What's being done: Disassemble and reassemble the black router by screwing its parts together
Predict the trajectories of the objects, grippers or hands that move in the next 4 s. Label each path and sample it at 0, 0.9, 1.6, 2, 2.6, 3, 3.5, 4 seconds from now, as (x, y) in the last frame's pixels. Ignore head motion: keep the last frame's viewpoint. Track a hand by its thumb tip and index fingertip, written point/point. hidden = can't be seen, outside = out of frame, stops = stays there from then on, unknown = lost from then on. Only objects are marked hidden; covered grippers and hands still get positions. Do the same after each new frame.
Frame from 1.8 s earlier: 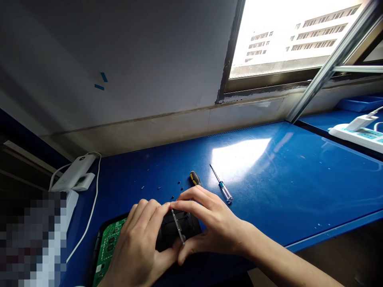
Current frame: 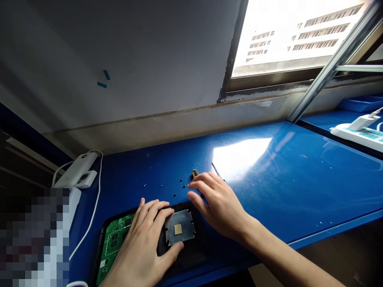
black and yellow screwdriver: (195, 175) (196, 178) (196, 180) (192, 180) (189, 167) (190, 166) (199, 168) (201, 169)
small black screw: (184, 187) (184, 187) (184, 187) (184, 187) (184, 187) (183, 186) (188, 200) (192, 211)
left hand: (173, 237)/(175, 214) (164, 243)/(175, 216) (169, 237)/(175, 216) (168, 243)/(167, 223) (173, 236)/(169, 214) (171, 232)/(170, 214) (176, 238)/(169, 213) (186, 229)/(181, 210)
right hand: (187, 193)/(187, 191) (197, 187)/(195, 174) (203, 185)/(194, 173) (197, 181)/(192, 169) (199, 172)/(197, 151) (202, 171)/(200, 149) (210, 166)/(208, 145) (208, 165)/(205, 147)

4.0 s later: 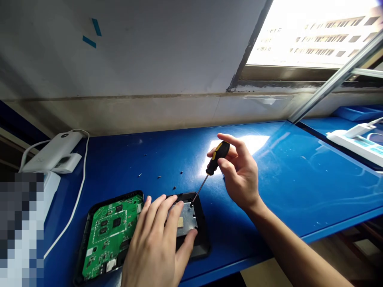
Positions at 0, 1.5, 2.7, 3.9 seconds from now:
black and yellow screwdriver: (214, 163) (213, 165) (211, 172) (212, 181)
left hand: (186, 225)/(182, 205) (185, 226)/(190, 209) (183, 227)/(190, 210) (180, 249)/(178, 206)
right hand: (218, 159)/(218, 138) (216, 160)/(215, 140) (212, 171)/(203, 149) (207, 185)/(194, 165)

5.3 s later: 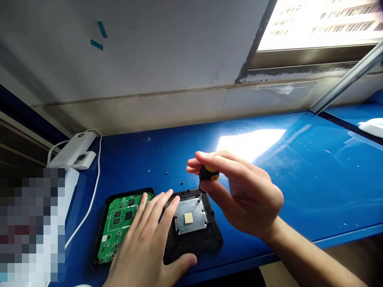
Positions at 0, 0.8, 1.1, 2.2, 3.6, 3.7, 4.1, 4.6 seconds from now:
black and yellow screwdriver: (206, 176) (211, 190) (208, 178) (205, 180) (214, 180) (219, 167) (213, 151) (239, 161)
small black screw: (188, 168) (188, 168) (188, 168) (188, 168) (188, 168) (188, 168) (188, 168) (199, 189)
left hand: (182, 245)/(179, 198) (185, 245)/(179, 200) (183, 245)/(179, 200) (183, 245)/(179, 200) (191, 247)/(180, 198) (191, 248)/(180, 199) (190, 244)/(178, 199) (189, 243)/(178, 200)
right hand: (204, 181)/(195, 159) (229, 192)/(193, 173) (196, 182)/(192, 161) (206, 181)/(192, 161) (218, 180)/(212, 158) (221, 168)/(224, 143) (215, 152)/(222, 136) (248, 152)/(259, 130)

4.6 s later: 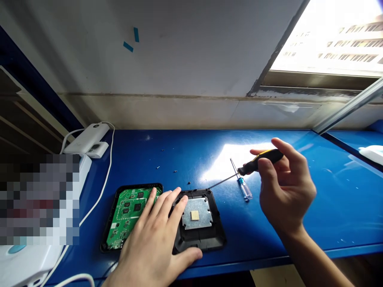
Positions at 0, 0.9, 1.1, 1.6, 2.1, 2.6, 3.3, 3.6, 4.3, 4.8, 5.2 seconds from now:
black and yellow screwdriver: (250, 167) (251, 191) (252, 191) (254, 192) (255, 192) (256, 191) (259, 195) (258, 203) (241, 205) (248, 213) (243, 215)
small black screw: (206, 190) (211, 222) (210, 222) (212, 221) (213, 221) (213, 220) (216, 221) (219, 223) (215, 221) (214, 221) (212, 220)
left hand: (193, 240)/(186, 197) (196, 232)/(203, 215) (195, 231)/(202, 216) (203, 239)/(211, 226) (202, 237)/(212, 223) (201, 236)/(212, 222) (209, 234)/(214, 224) (203, 235)/(211, 225) (192, 247)/(186, 195) (191, 247)/(185, 195) (194, 247)/(186, 195)
right hand: (260, 159)/(273, 140) (261, 182)/(262, 170) (263, 182)/(263, 169) (265, 182)/(265, 170) (265, 183)/(267, 170) (264, 184)/(267, 170) (272, 192)/(281, 166) (254, 207)/(279, 181) (229, 223)/(229, 187) (262, 227)/(232, 181) (235, 227)/(238, 194)

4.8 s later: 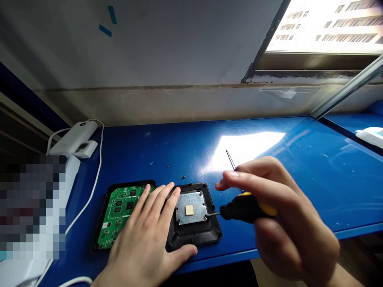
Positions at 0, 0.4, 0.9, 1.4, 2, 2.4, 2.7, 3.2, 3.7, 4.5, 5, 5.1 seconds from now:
black and yellow screwdriver: (237, 210) (232, 212) (229, 209) (229, 215) (229, 202) (223, 215) (220, 209) (224, 203) (225, 197) (230, 212) (226, 207) (224, 204)
right hand: (253, 224)/(219, 175) (224, 224)/(225, 188) (217, 218)/(223, 189) (235, 242)/(221, 203) (246, 196)/(220, 165) (227, 226)/(218, 207) (220, 214)/(207, 198) (221, 206)/(215, 179) (226, 200)/(222, 159) (228, 230)/(214, 192) (218, 214)/(216, 182) (225, 208)/(209, 173)

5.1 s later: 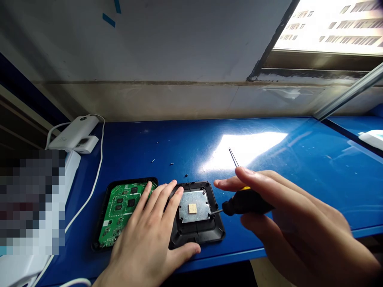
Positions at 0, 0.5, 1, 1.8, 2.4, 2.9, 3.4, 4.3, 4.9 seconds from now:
black and yellow screwdriver: (237, 204) (240, 201) (242, 203) (254, 178) (219, 166) (229, 186) (224, 199) (228, 212) (226, 177)
small black screw: (186, 175) (186, 175) (186, 175) (186, 175) (178, 177) (173, 201) (170, 205) (179, 203) (185, 197)
left hand: (192, 240)/(182, 188) (193, 239)/(182, 188) (191, 238)/(182, 189) (193, 239)/(182, 188) (193, 244)/(180, 187) (191, 239)/(177, 194) (191, 240)/(176, 207) (189, 241)/(180, 213) (185, 238)/(179, 215)
right hand: (235, 208)/(223, 171) (239, 202)/(229, 181) (254, 212)/(235, 168) (247, 183)/(257, 151) (220, 169)/(228, 148) (232, 189)/(244, 160) (224, 205)/(236, 179) (229, 221)/(241, 195) (224, 183)/(233, 154)

